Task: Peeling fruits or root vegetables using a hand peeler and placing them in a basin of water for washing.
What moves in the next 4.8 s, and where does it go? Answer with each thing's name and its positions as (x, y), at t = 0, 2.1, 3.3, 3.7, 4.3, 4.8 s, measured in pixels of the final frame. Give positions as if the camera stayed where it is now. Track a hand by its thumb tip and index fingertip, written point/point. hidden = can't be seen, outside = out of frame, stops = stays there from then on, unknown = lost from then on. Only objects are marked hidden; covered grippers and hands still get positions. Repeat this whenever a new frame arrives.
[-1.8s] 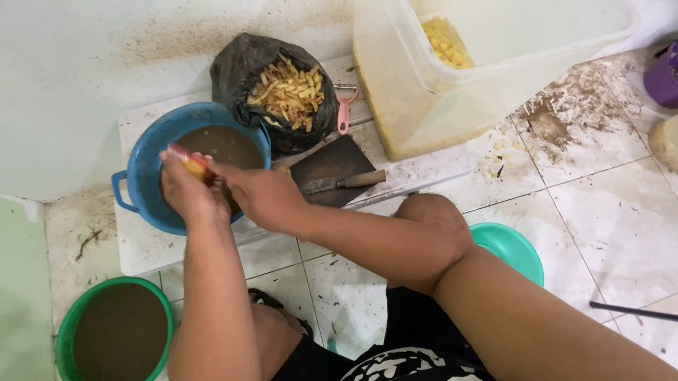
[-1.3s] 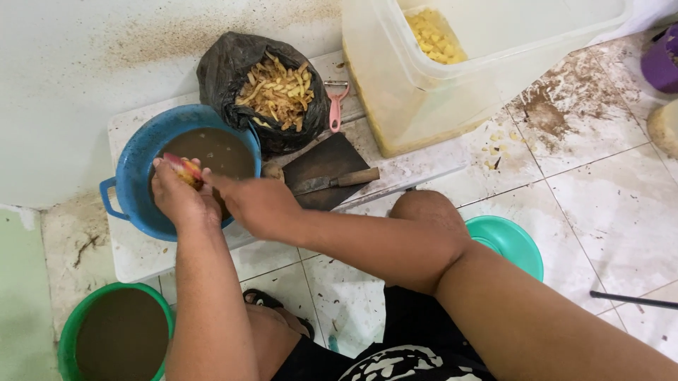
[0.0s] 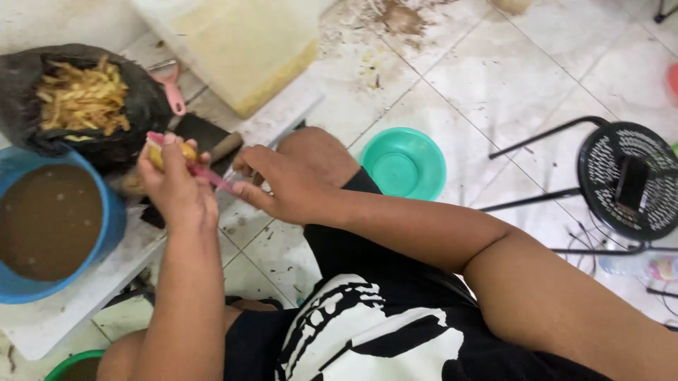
yellow potato: (169, 155) (188, 161) (148, 166) (141, 168) (129, 170) (102, 177)
pink toothbrush: (201, 169) (216, 176) hidden hidden (149, 162) (140, 174)
left hand: (170, 135)/(154, 137) (178, 144)/(179, 150) (147, 153)/(151, 149) (137, 178)/(134, 179) (95, 159)/(107, 155) (65, 166)/(81, 159)
right hand: (234, 190)/(236, 169) (447, 163)/(443, 156) (185, 180)/(167, 159) (148, 185)/(134, 160) (171, 173)/(148, 164) (168, 188)/(150, 180)

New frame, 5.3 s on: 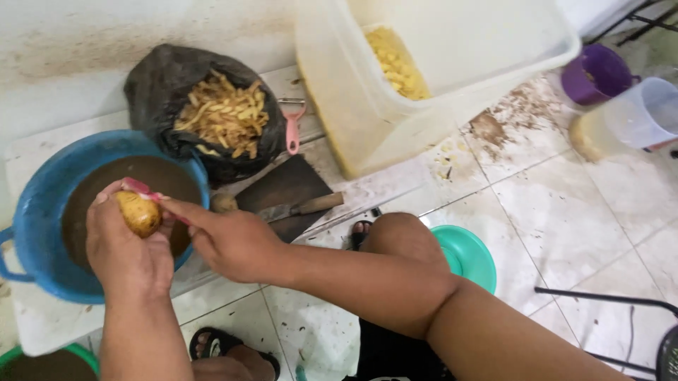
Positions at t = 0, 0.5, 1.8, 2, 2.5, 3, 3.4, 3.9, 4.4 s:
yellow potato: (138, 212) (146, 213) (105, 227) (121, 220) (138, 223) (142, 218) (143, 215) (121, 219) (114, 223)
pink toothbrush: (175, 207) (159, 217) (143, 227) (130, 230) (155, 242) (161, 243) (150, 244) (140, 250) (147, 251)
left hand: (112, 204)/(118, 187) (112, 198)/(120, 188) (57, 219)/(90, 208) (71, 210)/(107, 202) (89, 214)/(122, 207) (101, 207)/(131, 203) (96, 208)/(126, 202) (77, 217)/(119, 206) (72, 223)/(116, 205)
right hand: (195, 236)/(165, 200) (201, 256)/(157, 222) (177, 233)/(149, 225) (156, 238)/(126, 219) (183, 253)/(153, 236) (189, 255)/(157, 238) (177, 257)/(142, 240) (177, 262)/(136, 245) (180, 266)/(149, 246)

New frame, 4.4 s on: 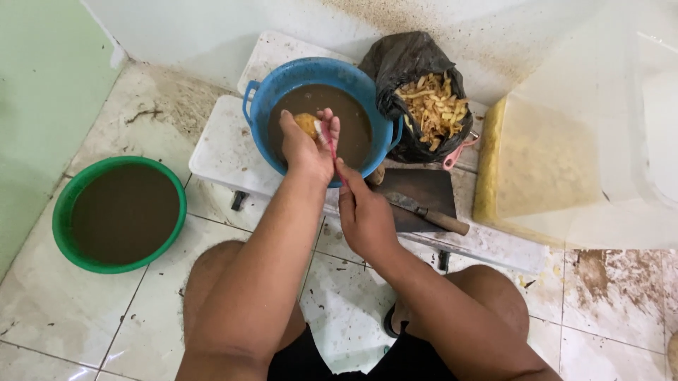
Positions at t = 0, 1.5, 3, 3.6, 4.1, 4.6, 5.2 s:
yellow potato: (306, 125) (317, 129) (321, 127) (331, 129) (324, 129) (313, 119) (322, 123)
pink toothbrush: (335, 159) (340, 162) (344, 164) (346, 152) (341, 160) (340, 161) (347, 152)
left hand: (288, 106)/(316, 114) (299, 108)/(324, 121) (306, 108)/(327, 119) (311, 112)/(331, 123) (306, 106)/(326, 120) (299, 98)/(316, 111) (308, 99)/(323, 107)

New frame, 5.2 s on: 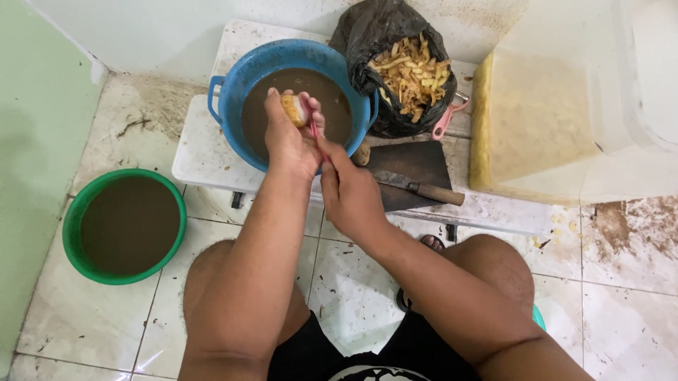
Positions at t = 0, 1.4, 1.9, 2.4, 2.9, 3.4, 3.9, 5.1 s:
yellow potato: (292, 109) (300, 111) (267, 109) (283, 113) (299, 117) (302, 123) (300, 106) (313, 111)
pink toothbrush: (317, 137) (338, 100) (325, 129) (312, 136) (317, 125) (318, 143) (323, 134) (326, 122)
left hand: (272, 86)/(290, 92) (272, 83)/(297, 87) (243, 83)/(270, 86) (265, 87)/(291, 95) (285, 89)/(307, 97) (276, 94)/(302, 102) (280, 85)/(305, 98) (291, 87)/(319, 101)
right hand: (327, 169)/(315, 138) (350, 121)/(337, 98) (334, 140)/(319, 128) (330, 154)/(316, 134) (328, 151)/(318, 132) (330, 162)/(320, 138) (337, 157)/(325, 135) (338, 149)/(327, 125)

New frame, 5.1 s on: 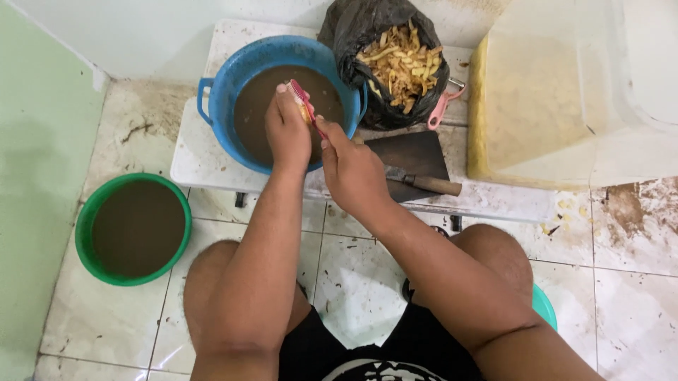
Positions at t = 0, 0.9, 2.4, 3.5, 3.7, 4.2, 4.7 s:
yellow potato: (303, 108) (277, 125) (271, 116) (284, 116) (279, 118) (285, 112) (288, 116)
pink toothbrush: (315, 119) (300, 152) (284, 122) (295, 124) (296, 145) (296, 125) (300, 135)
left hand: (279, 85)/(309, 98) (261, 109)/(280, 102) (246, 89)/(264, 105) (253, 84)/(275, 97) (249, 88)/(274, 103) (252, 83)/(274, 96) (262, 88)/(283, 100)
right hand: (328, 145)/(316, 122) (314, 178)/(303, 154) (300, 143)/(287, 118) (313, 154)/(298, 123) (311, 168)/(300, 138) (310, 161)/(300, 126) (313, 162)/(304, 132)

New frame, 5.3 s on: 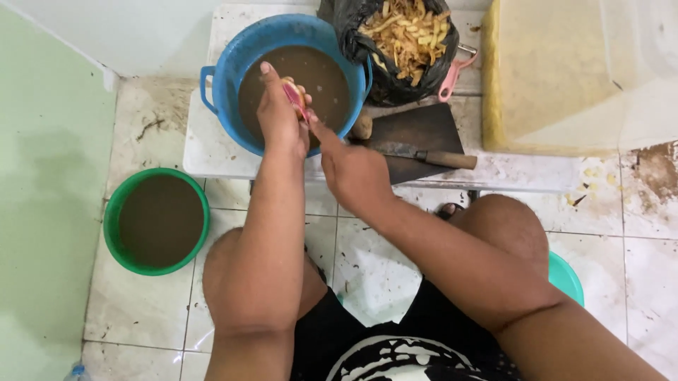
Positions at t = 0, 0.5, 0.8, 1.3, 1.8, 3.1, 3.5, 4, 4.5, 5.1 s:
yellow potato: (293, 97) (296, 90) (295, 90) (264, 92) (266, 93) (258, 94) (251, 95) (263, 93) (269, 93) (277, 89)
pink toothbrush: (307, 119) (304, 104) (302, 103) (292, 126) (297, 121) (281, 128) (282, 119) (288, 107) (289, 127) (305, 108)
left hand: (262, 64)/(293, 79) (258, 66)/(293, 74) (256, 68)/(288, 73) (237, 80)/(266, 79) (237, 81)/(267, 79) (228, 77)/(257, 76) (222, 80)/(253, 77) (234, 77)/(262, 78) (250, 70)/(265, 74) (242, 66)/(282, 70)
right hand: (324, 147)/(314, 114) (323, 145)/(308, 106) (325, 141)/(307, 105) (324, 157)/(296, 123) (321, 159)/(304, 124) (302, 148)/(286, 118) (305, 151)/(285, 114) (308, 139)/(292, 105) (317, 152)/(294, 117) (321, 140)/(308, 103)

